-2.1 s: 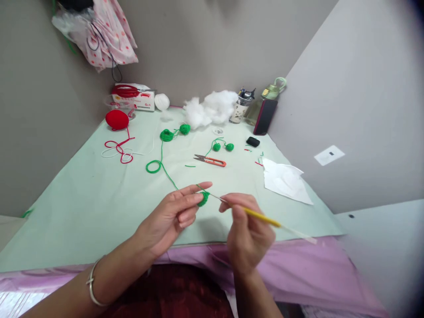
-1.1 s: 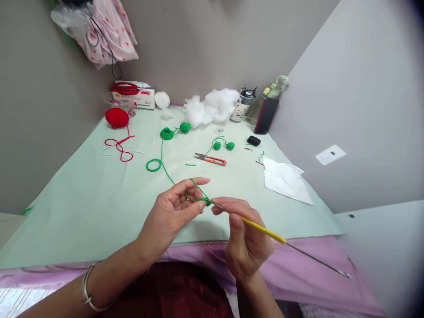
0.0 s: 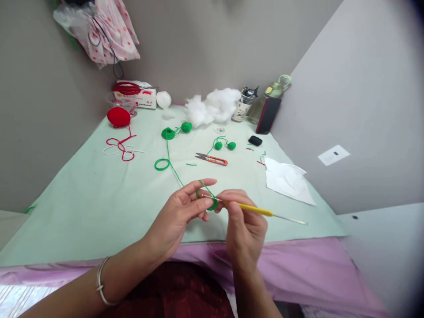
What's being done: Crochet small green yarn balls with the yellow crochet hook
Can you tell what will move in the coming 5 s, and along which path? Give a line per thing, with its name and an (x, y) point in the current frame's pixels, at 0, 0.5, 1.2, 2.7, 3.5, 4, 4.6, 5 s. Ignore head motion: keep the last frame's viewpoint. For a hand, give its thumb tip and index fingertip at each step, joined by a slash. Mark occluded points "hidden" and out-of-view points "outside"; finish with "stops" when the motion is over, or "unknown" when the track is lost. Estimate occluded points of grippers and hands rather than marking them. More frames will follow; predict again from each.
yellow crochet hook: (252, 209) (261, 212) (235, 247) (258, 228) (237, 245) (226, 242) (257, 204) (255, 199)
left hand: (215, 196)/(215, 180) (214, 200)/(215, 185) (215, 201)/(211, 178) (220, 204)/(209, 175) (216, 200)/(215, 184) (216, 200)/(216, 182) (212, 200)/(212, 184) (214, 202)/(216, 189)
right hand: (234, 200)/(224, 199) (244, 205)/(229, 201) (218, 216)/(210, 207) (233, 209)/(224, 203) (221, 214)/(212, 206) (219, 210)/(213, 201) (238, 199)/(227, 199) (242, 197)/(229, 202)

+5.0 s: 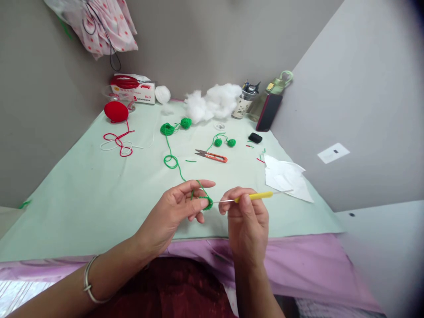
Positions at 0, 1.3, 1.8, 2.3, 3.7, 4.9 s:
yellow crochet hook: (255, 196) (227, 248) (256, 205) (250, 211) (233, 245) (251, 197)
left hand: (213, 199)/(216, 186) (213, 200)/(210, 177) (210, 194)/(212, 177) (216, 200)/(215, 181) (214, 199)/(209, 173) (211, 195)/(214, 184)
right hand: (241, 194)/(228, 199) (216, 215)/(206, 206) (236, 198)/(226, 197) (221, 201)/(212, 198) (215, 213)/(208, 203) (239, 194)/(227, 195)

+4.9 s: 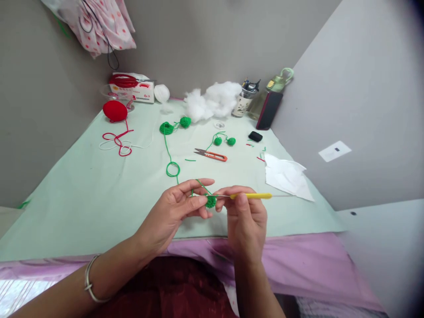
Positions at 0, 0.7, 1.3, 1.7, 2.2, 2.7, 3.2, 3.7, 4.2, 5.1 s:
yellow crochet hook: (252, 196) (220, 241) (229, 237) (250, 203) (259, 201) (239, 242) (251, 204) (253, 205) (250, 194) (230, 232)
left hand: (211, 194)/(214, 183) (213, 197)/(212, 178) (214, 194)/(217, 182) (213, 193)/(214, 180) (209, 190)/(213, 189) (213, 198)/(211, 180) (213, 195)/(216, 183) (212, 198)/(217, 186) (218, 210)/(222, 188) (213, 192)/(214, 176)
right hand: (239, 193)/(227, 194) (213, 211)/(206, 202) (219, 205)/(211, 197) (227, 194)/(217, 193) (241, 196)/(226, 195) (217, 213)/(209, 203) (234, 197)/(221, 197) (233, 198)/(222, 198) (242, 190)/(232, 198) (221, 202)/(213, 194)

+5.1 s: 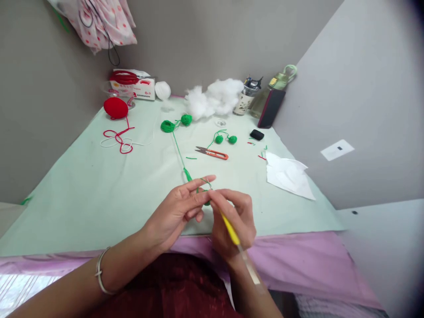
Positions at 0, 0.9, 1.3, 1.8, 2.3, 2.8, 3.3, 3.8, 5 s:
yellow crochet hook: (231, 230) (246, 195) (255, 192) (239, 235) (234, 252) (288, 198) (268, 163) (217, 137) hidden
small green crochet piece with working yarn: (207, 202) (212, 194) (210, 198) (210, 197) (212, 194) (216, 199) (194, 168) (194, 144) (181, 149)
left hand: (214, 190)/(215, 173) (215, 192)/(216, 176) (212, 187)/(216, 178) (215, 193)/(213, 175) (219, 193)/(215, 165) (223, 192)/(226, 162) (202, 160)/(208, 150) (199, 134)/(195, 143) (183, 136)/(183, 151)
right hand: (222, 199)/(214, 192) (231, 190)/(221, 190) (244, 189)/(230, 192) (219, 210)/(210, 200) (216, 214)/(213, 205) (255, 186)/(237, 190) (241, 158)/(225, 163) (199, 132)/(196, 141) unknown

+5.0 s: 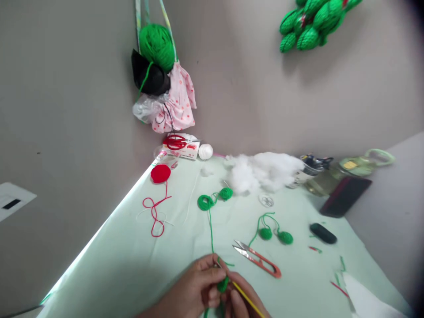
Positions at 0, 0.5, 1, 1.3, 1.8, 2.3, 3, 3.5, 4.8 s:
yellow crochet hook: hidden (251, 302) outside outside hidden hidden hidden hidden outside
small green crochet piece with working yarn: (223, 284) (222, 289) (224, 286) outside outside outside outside outside outside
left hand: (228, 270)/(223, 275) (227, 277)/(220, 275) (227, 270)/(226, 273) outside/(252, 299) outside outside outside outside outside

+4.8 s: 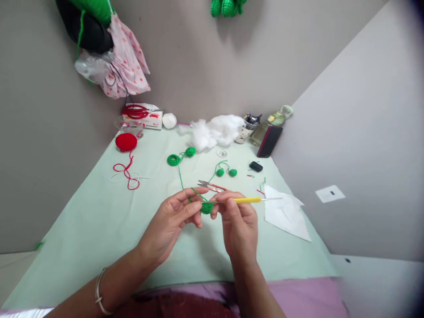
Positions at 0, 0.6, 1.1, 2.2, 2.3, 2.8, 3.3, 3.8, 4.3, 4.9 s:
yellow crochet hook: (246, 201) (216, 250) (249, 214) (243, 204) (245, 201) (223, 255) (236, 232) (245, 209) (226, 258) (249, 206)
right hand: (228, 198)/(217, 202) (208, 220)/(198, 211) (224, 205)/(213, 206) (222, 199)/(214, 201) (227, 197)/(217, 203) (211, 220)/(200, 215) (211, 211)/(203, 206) (222, 202)/(212, 204) (209, 222)/(199, 215) (230, 203)/(217, 208)

